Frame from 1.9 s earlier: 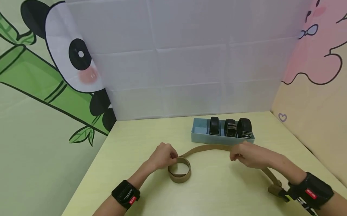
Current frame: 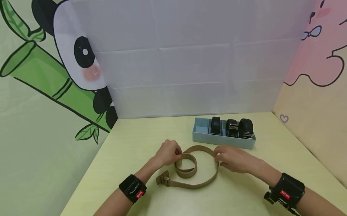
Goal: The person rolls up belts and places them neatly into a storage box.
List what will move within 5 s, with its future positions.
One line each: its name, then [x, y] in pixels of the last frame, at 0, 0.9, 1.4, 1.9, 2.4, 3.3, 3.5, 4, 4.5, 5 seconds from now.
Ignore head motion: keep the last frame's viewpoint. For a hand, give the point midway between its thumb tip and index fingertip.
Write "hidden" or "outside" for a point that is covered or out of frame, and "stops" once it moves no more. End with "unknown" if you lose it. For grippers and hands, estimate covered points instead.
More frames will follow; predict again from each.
tan canvas belt: [187, 166] [189, 166] [190, 167] [188, 168] [191, 168] [204, 164] [201, 166] [186, 175] [187, 174] [188, 172]
left hand: [177, 155] [180, 153] [181, 154] [181, 156] [184, 156] [138, 161] [143, 157] [181, 155] [192, 154] [164, 174]
right hand: [212, 164] [192, 172] [199, 171] [191, 174] [193, 174] [204, 171] [203, 173] [193, 183] stops

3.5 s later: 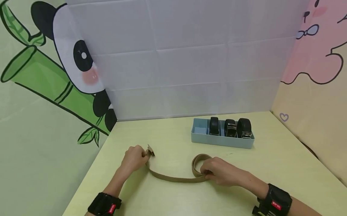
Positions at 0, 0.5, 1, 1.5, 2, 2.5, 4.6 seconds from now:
tan canvas belt: [197, 170] [182, 180] [182, 179] [183, 176] [183, 172] [184, 172] [188, 170]
left hand: [139, 160] [178, 158] [189, 158] [159, 178] [172, 165] [175, 167] [176, 159]
right hand: [199, 178] [189, 188] [189, 187] [188, 186] [185, 184] [185, 184] unknown

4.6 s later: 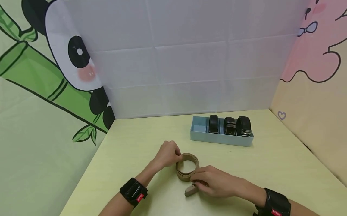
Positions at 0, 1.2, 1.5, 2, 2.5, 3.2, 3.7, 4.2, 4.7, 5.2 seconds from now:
tan canvas belt: [188, 169] [189, 167] [190, 166] [191, 165] [191, 164] [199, 137] [204, 120] [199, 111] [198, 118] [199, 120]
left hand: [176, 158] [181, 156] [184, 158] [184, 177] [183, 175] [193, 146] [197, 122] [193, 116] [193, 120] [192, 121]

